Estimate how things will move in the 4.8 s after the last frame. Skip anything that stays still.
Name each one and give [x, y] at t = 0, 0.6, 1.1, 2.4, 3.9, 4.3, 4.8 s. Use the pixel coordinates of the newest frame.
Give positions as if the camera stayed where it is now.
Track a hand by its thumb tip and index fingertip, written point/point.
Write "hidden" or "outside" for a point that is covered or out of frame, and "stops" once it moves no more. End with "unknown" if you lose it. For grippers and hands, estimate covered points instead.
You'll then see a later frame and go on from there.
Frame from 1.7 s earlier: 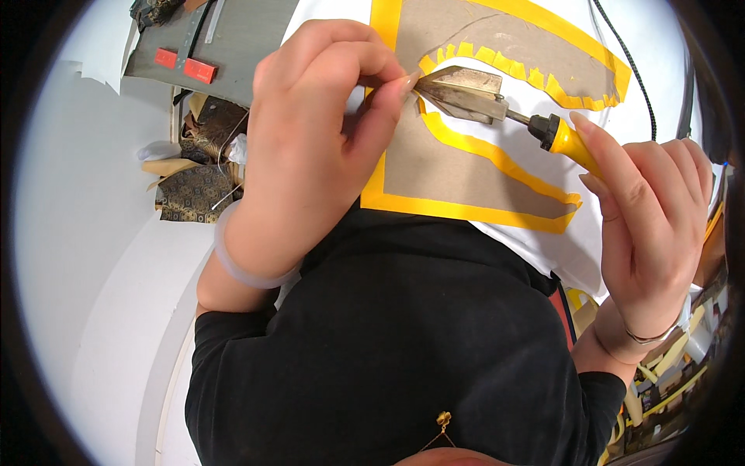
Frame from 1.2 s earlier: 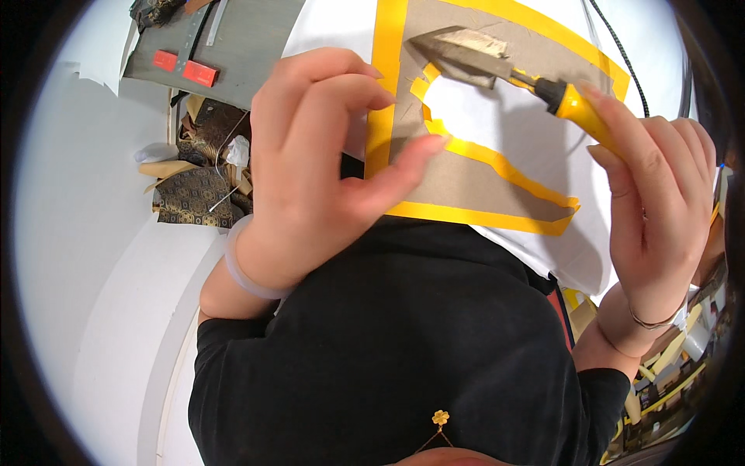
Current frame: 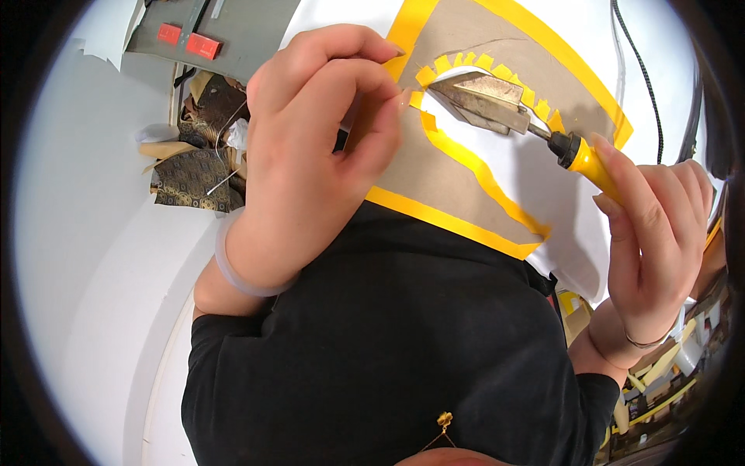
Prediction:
yellow-edged U-shaped fabric piece: [448, 169] [451, 175] [463, 166] [457, 152] [453, 152] [432, 175] [89, 92]
mini iron with yellow handle: [556, 142] [587, 145] [597, 126] [558, 129] [582, 69] hidden [664, 287]
left hand: [381, 101]/[380, 92] [399, 122]/[408, 69] [423, 81]/[415, 58] [402, 66]/[407, 52] [409, 182]/[403, 120] [300, 152]/[319, 123] [123, 244]/[150, 125]
right hand: [615, 195]/[604, 147] [633, 197]/[627, 153] [635, 189]/[638, 147] [615, 187]/[606, 137] [652, 133]/[632, 84] unknown

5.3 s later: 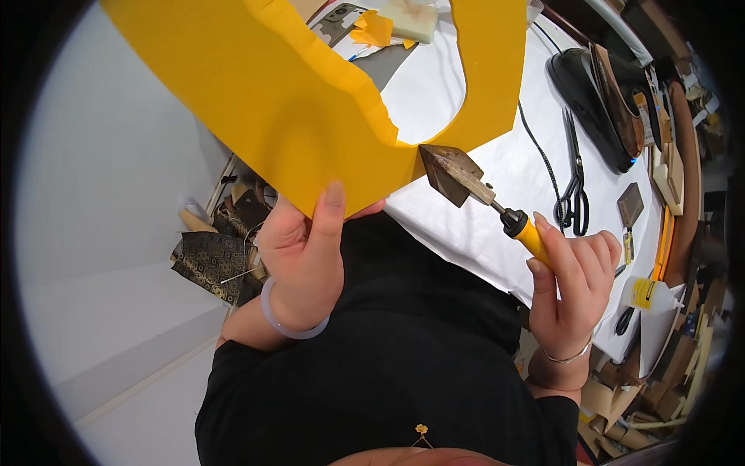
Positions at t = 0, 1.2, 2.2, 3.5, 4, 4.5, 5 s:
yellow-edged U-shaped fabric piece: [338, 122] [413, 234] [316, 165] [324, 74] [318, 81] [421, 249] [445, 243]
mini iron with yellow handle: [509, 217] [495, 204] [484, 189] [478, 181] [480, 173] [487, 193] [500, 207]
left hand: [327, 187]/[349, 173] [369, 209]/[374, 188] [333, 192]/[346, 160] [336, 184]/[342, 167] [343, 184]/[348, 171] [363, 213]/[367, 190] [373, 236]/[390, 221]
right hand: [527, 255]/[536, 215] [522, 243]/[528, 208] [517, 235]/[521, 197] [513, 227]/[512, 185] [516, 220]/[514, 182] [522, 237]/[522, 199] [523, 247]/[526, 210]

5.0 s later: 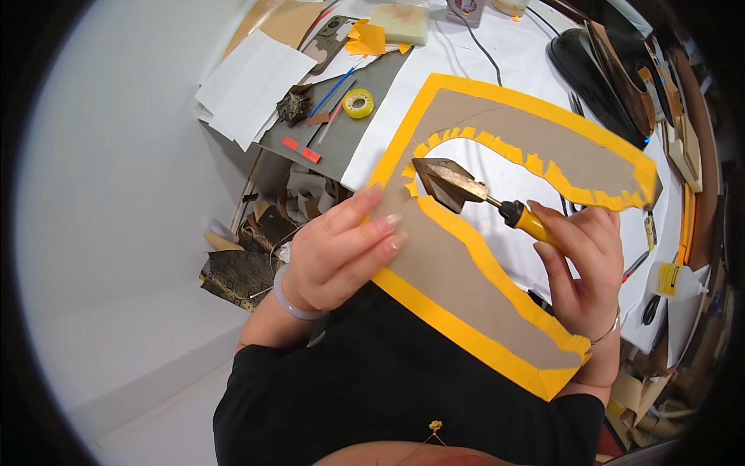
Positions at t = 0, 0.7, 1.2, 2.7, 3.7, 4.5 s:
yellow-edged U-shaped fabric piece: [454, 250] [455, 226] [433, 197] [437, 198] [423, 200] [414, 209]
mini iron with yellow handle: [508, 209] [525, 210] [564, 183] [482, 162] [525, 138] [523, 159]
left hand: [384, 248]/[397, 234] [386, 240]/[405, 224] [408, 238]/[407, 200] [404, 228]/[411, 216] [401, 193]/[408, 156] [416, 182]/[414, 150]
right hand: [535, 248]/[534, 210] [551, 243]/[547, 207] [590, 208]/[579, 178] [512, 168]/[480, 142] [555, 157]/[531, 132] [556, 191]/[544, 162]

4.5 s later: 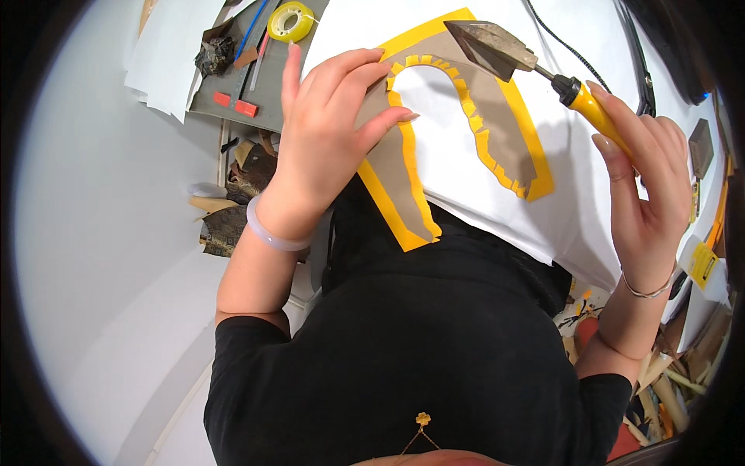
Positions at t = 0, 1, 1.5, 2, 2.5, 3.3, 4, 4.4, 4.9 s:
yellow-edged U-shaped fabric piece: [396, 151] [392, 140] [389, 135] [339, 149] [318, 126] [348, 122] [321, 50] [331, 59] [322, 90]
mini iron with yellow handle: [560, 84] [505, 98] [512, 103] [650, 81] [534, 194] [513, 187] [479, 168] [487, 157] [496, 172]
left hand: [397, 110]/[385, 68] [382, 88]/[373, 84] [376, 105]/[366, 80] [315, 145]/[315, 113] [276, 193]/[260, 152] [304, 196]/[296, 164] [290, 165]/[274, 134] [296, 170]/[281, 140] [298, 177]/[286, 153]
right hand: [609, 142]/[597, 98] [560, 150]/[539, 105] [569, 158]/[549, 110] [663, 144]/[666, 105] [559, 254]/[577, 207] [550, 254]/[563, 204] [535, 232]/[540, 186] [537, 225]/[546, 179] [552, 239]/[561, 196]

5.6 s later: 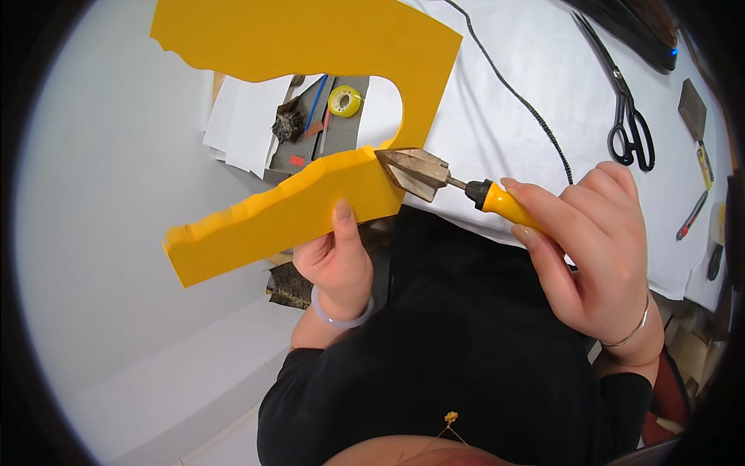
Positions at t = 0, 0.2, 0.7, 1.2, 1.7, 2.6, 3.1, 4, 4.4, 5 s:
yellow-edged U-shaped fabric piece: [355, 169] [354, 173] [352, 175] [346, 179] [341, 187] [339, 189] [401, 174] [441, 163] stops
mini iron with yellow handle: [474, 189] [475, 190] [471, 193] [465, 197] [464, 201] [464, 204] [585, 110] [519, 103] [510, 117] [506, 128]
left hand: [332, 208]/[330, 182] [342, 208]/[339, 181] [341, 209]/[331, 176] [340, 213]/[333, 181] [343, 218]/[336, 184] [345, 216]/[339, 184] [376, 183]/[380, 160] [422, 137]/[409, 126] [413, 135]/[407, 133] [412, 137]/[410, 131]
right hand: [537, 231]/[515, 189] [539, 232]/[518, 190] [539, 234]/[516, 193] [536, 241]/[508, 196] [534, 247]/[509, 202] [533, 252]/[508, 205] [618, 143]/[610, 122] [559, 123]/[538, 96] [557, 136]/[528, 106] [553, 140]/[516, 108]

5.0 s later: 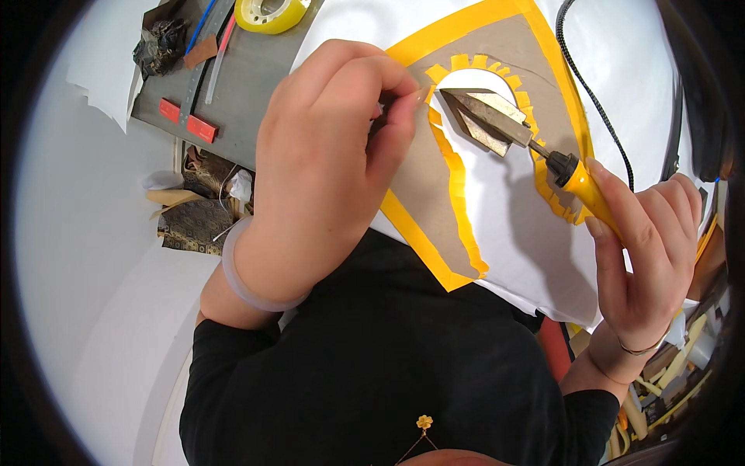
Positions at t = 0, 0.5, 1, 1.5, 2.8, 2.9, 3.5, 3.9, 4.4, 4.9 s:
yellow-edged U-shaped fabric piece: [436, 169] [437, 170] [437, 168] [438, 167] [442, 192] [445, 201] [439, 175] stops
mini iron with yellow handle: [556, 162] [554, 161] [553, 159] [551, 134] [567, 127] [573, 130] [588, 148] [556, 154] [556, 156] [552, 141]
left hand: [394, 98]/[397, 91] [394, 98]/[402, 90] [390, 99]/[402, 90] [387, 103]/[400, 91] [413, 140]/[397, 109] [415, 137]/[399, 107] [400, 113]/[395, 103] [391, 113]/[391, 106] [390, 120]/[396, 111] [383, 122]/[388, 103]
right hand: [604, 223]/[598, 166] [603, 218]/[596, 164] [600, 216]/[591, 159] [607, 196]/[594, 137] [625, 181]/[604, 128] [630, 183]/[610, 132] [631, 204]/[623, 157] [612, 204]/[598, 156] [613, 202]/[592, 151] [618, 178]/[589, 129]

